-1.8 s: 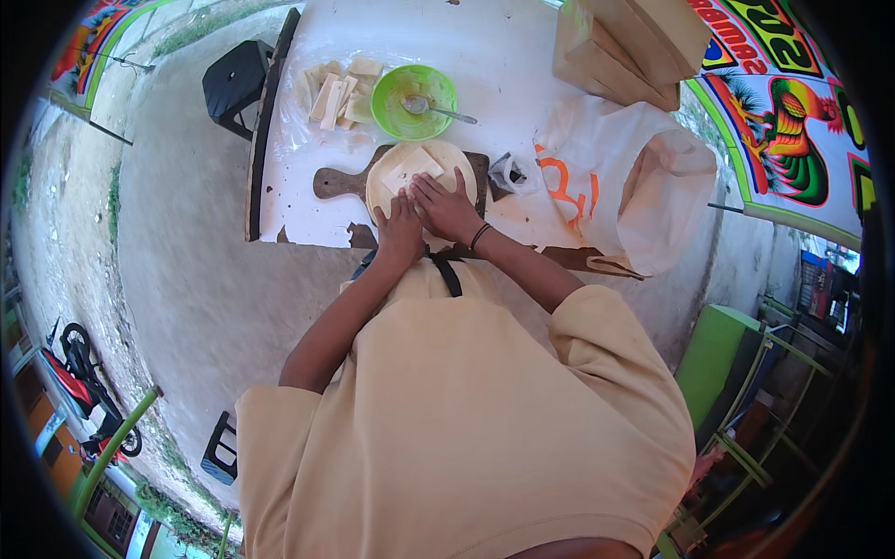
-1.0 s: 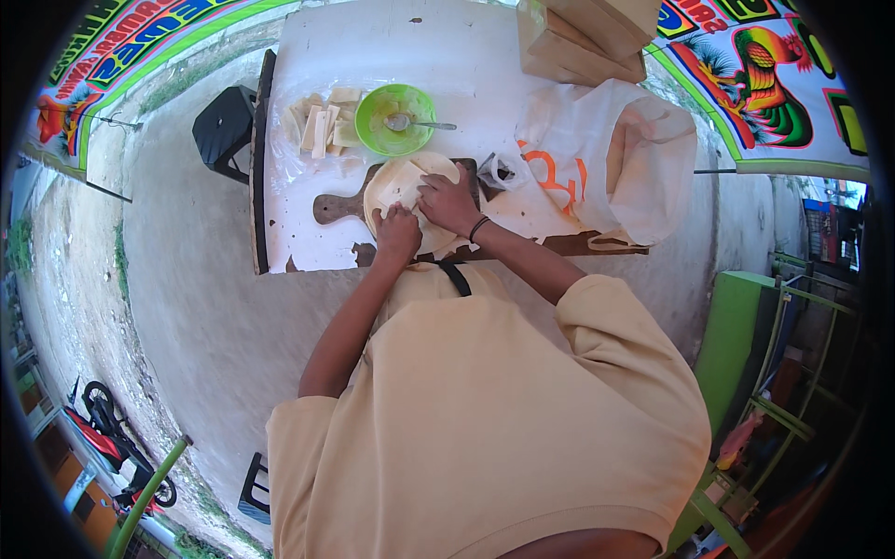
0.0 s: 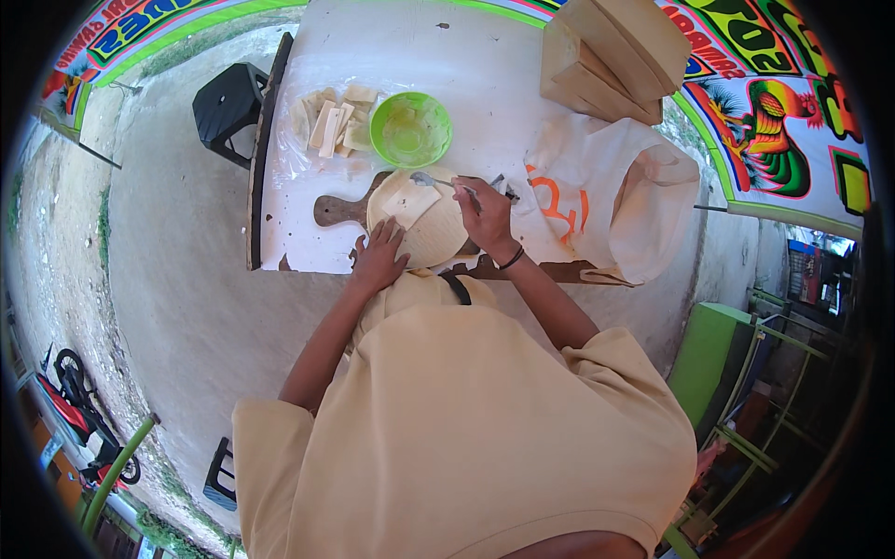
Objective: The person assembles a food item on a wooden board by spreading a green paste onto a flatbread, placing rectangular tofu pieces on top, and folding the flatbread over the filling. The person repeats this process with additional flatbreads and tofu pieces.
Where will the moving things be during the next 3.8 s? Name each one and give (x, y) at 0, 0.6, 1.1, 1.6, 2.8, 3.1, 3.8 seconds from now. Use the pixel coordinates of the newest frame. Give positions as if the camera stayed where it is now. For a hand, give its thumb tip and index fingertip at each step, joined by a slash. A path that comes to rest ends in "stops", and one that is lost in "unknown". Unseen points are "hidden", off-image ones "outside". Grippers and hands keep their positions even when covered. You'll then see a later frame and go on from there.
metal spoon: (441, 182) (415, 214) (424, 206) (442, 127) (436, 139) stops
left hand: (405, 258)/(400, 230) (414, 253)/(403, 217) (414, 254)/(401, 217) (415, 231)/(408, 214) (399, 222)/(395, 220) (396, 215)/(388, 218) (390, 204)/(382, 209)
right hand: (457, 190)/(455, 181) (436, 237)/(418, 224) (438, 229)/(429, 212) (468, 128)/(463, 128) (432, 199)/(434, 192) (425, 193)/(437, 188) (420, 187)/(435, 186)

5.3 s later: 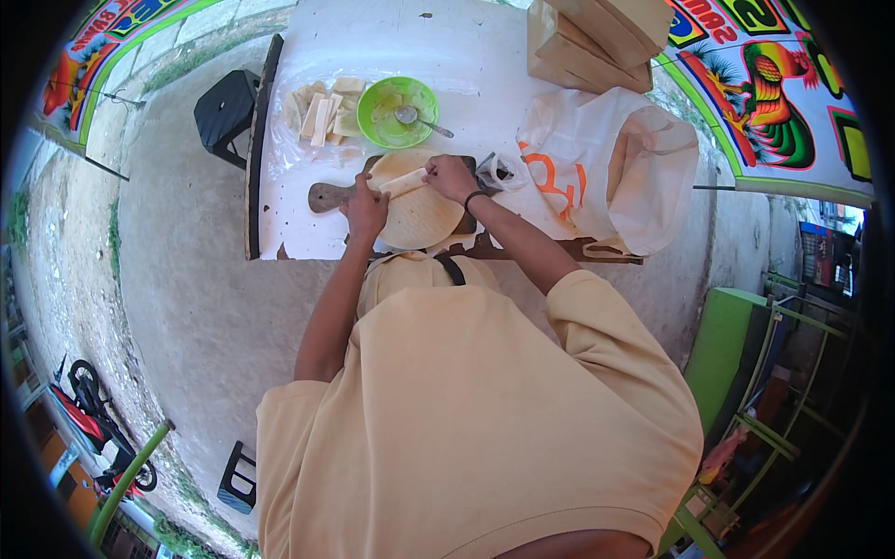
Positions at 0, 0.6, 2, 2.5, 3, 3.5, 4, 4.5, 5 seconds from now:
pale folded wrapper roll: (403, 182) (399, 182) (409, 199) (403, 203) (402, 205) (401, 208) (411, 205) (409, 208) (319, 118)
left hand: (388, 195)/(369, 177) (385, 198)/(389, 194) (392, 214)/(390, 203) (397, 217)/(387, 203) (393, 218)/(385, 203) (395, 217)/(386, 203) (401, 221)/(392, 206) (402, 223)/(393, 209) (323, 133)/(322, 134)
right hand: (425, 179)/(431, 172) (406, 210)/(402, 185) (431, 200)/(432, 194) (412, 208)/(427, 192) (411, 209)/(425, 192) (411, 197)/(417, 196) (418, 203)/(437, 183) (417, 206)/(430, 195) (441, 205)/(443, 201)

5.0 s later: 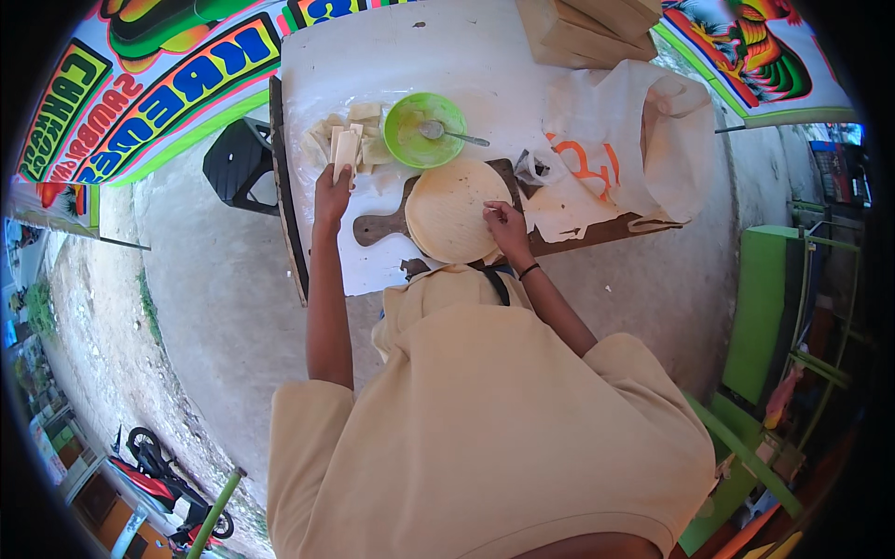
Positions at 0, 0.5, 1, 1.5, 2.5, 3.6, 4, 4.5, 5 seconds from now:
metal spoon: (452, 134) (452, 134) (452, 134) (452, 134) (436, 140) (514, 200) (526, 207) (510, 206) (514, 208)
small folded wrapper parcel: hidden hidden hidden (373, 160) (370, 154) (460, 229) (469, 219) stops
left hand: (351, 166)/(349, 167) (354, 162)/(331, 161) (390, 152)/(371, 149) (363, 162)/(357, 166) (381, 160)/(363, 155) (452, 241)/(451, 216) (473, 227)/(459, 213) (459, 221)/(455, 217) (464, 235)/(469, 222)
right hand: (483, 212)/(484, 206) (474, 218)/(473, 212) (468, 215)/(466, 209) (476, 211)/(483, 203) (459, 132)/(450, 143) (544, 192)/(529, 197) (539, 191)/(533, 193) (516, 190)/(512, 191) (520, 193)/(514, 197)

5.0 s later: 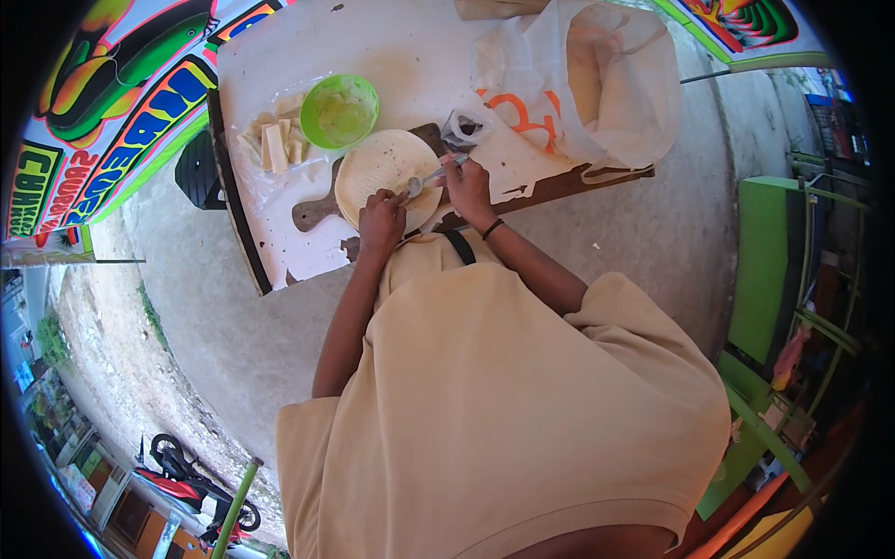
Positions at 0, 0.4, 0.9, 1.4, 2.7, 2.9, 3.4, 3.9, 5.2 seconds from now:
metal spoon: (432, 175) (444, 170) (441, 160) (449, 153) (354, 103) (358, 115) (351, 106) stops
left hand: (399, 208)/(404, 194) (400, 205)/(404, 193) (407, 200)/(401, 195) (410, 196)/(400, 191) stops
right hand: (444, 158)/(442, 163) (457, 157)/(454, 160) (460, 143)/(456, 144) (463, 139)/(459, 139) (350, 102)/(352, 101) (354, 109)/(356, 108) (356, 112)/(351, 109) (351, 93)/(357, 95) (360, 96)/(361, 100)

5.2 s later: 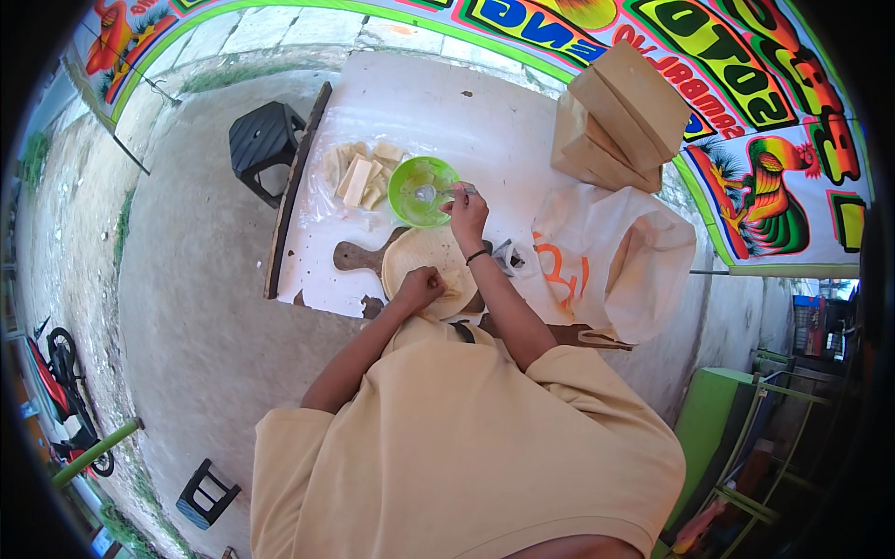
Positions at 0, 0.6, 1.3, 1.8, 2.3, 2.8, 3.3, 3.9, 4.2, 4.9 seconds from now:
metal spoon: (443, 193) (448, 193) (444, 189) (447, 199) (505, 287) (495, 292) (494, 293) (549, 276) (535, 285) (535, 279)
left hand: (442, 288)/(437, 284) (444, 288)/(437, 283) (443, 288)/(436, 285) (445, 292)/(436, 285) (440, 283)/(434, 282) (432, 293)/(440, 282) (427, 300)/(443, 285) (443, 289)/(440, 280) (437, 283)/(435, 277) (426, 289)/(432, 277)
right hand: (452, 187)/(449, 189) (451, 195)/(451, 189) (443, 192)/(444, 190) (466, 198)/(462, 197) (517, 277)/(513, 276) (496, 281)/(492, 280) (494, 282)/(490, 282) (540, 270)/(534, 265) (531, 278)/(525, 275) (534, 272)/(526, 269)

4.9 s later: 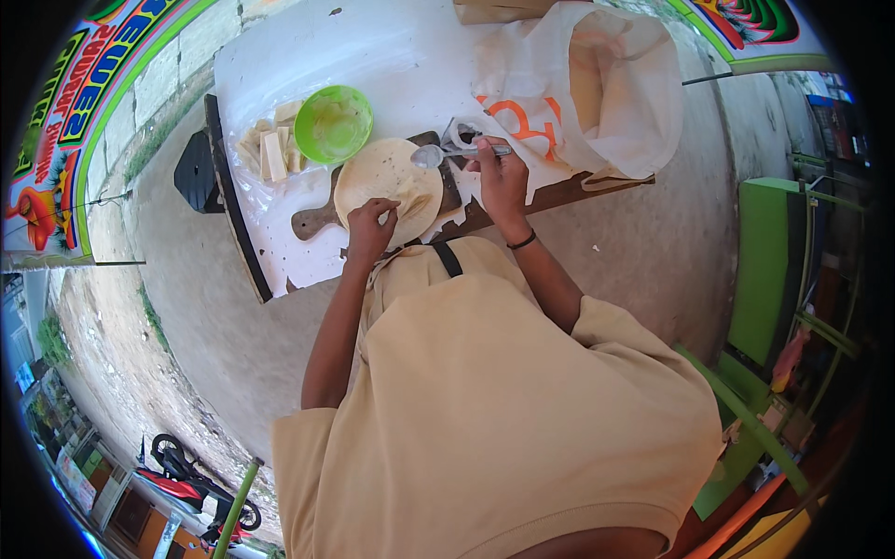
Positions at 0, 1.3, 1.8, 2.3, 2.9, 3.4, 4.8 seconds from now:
green plastic bowl: (334, 124) (334, 124) (334, 124) (334, 124) (340, 123) (383, 92) (377, 89)
metal spoon: (454, 154) (330, 135) stops
small folded wrapper parcel: (410, 200) (405, 200) (398, 203) (330, 202) (288, 160) stops
left hand: (394, 211)/(394, 196) (404, 204)/(387, 197) (395, 203)/(391, 197) (324, 201)/(328, 198) (313, 180)/(300, 184) (360, 213)/(343, 208) (346, 209)/(338, 206)
right hand: (481, 141)/(475, 141) (414, 200)/(427, 180) (402, 202)/(410, 194) (412, 188)/(412, 181) (373, 132)/(382, 128) (417, 107)/(419, 102) (436, 174)/(436, 165)

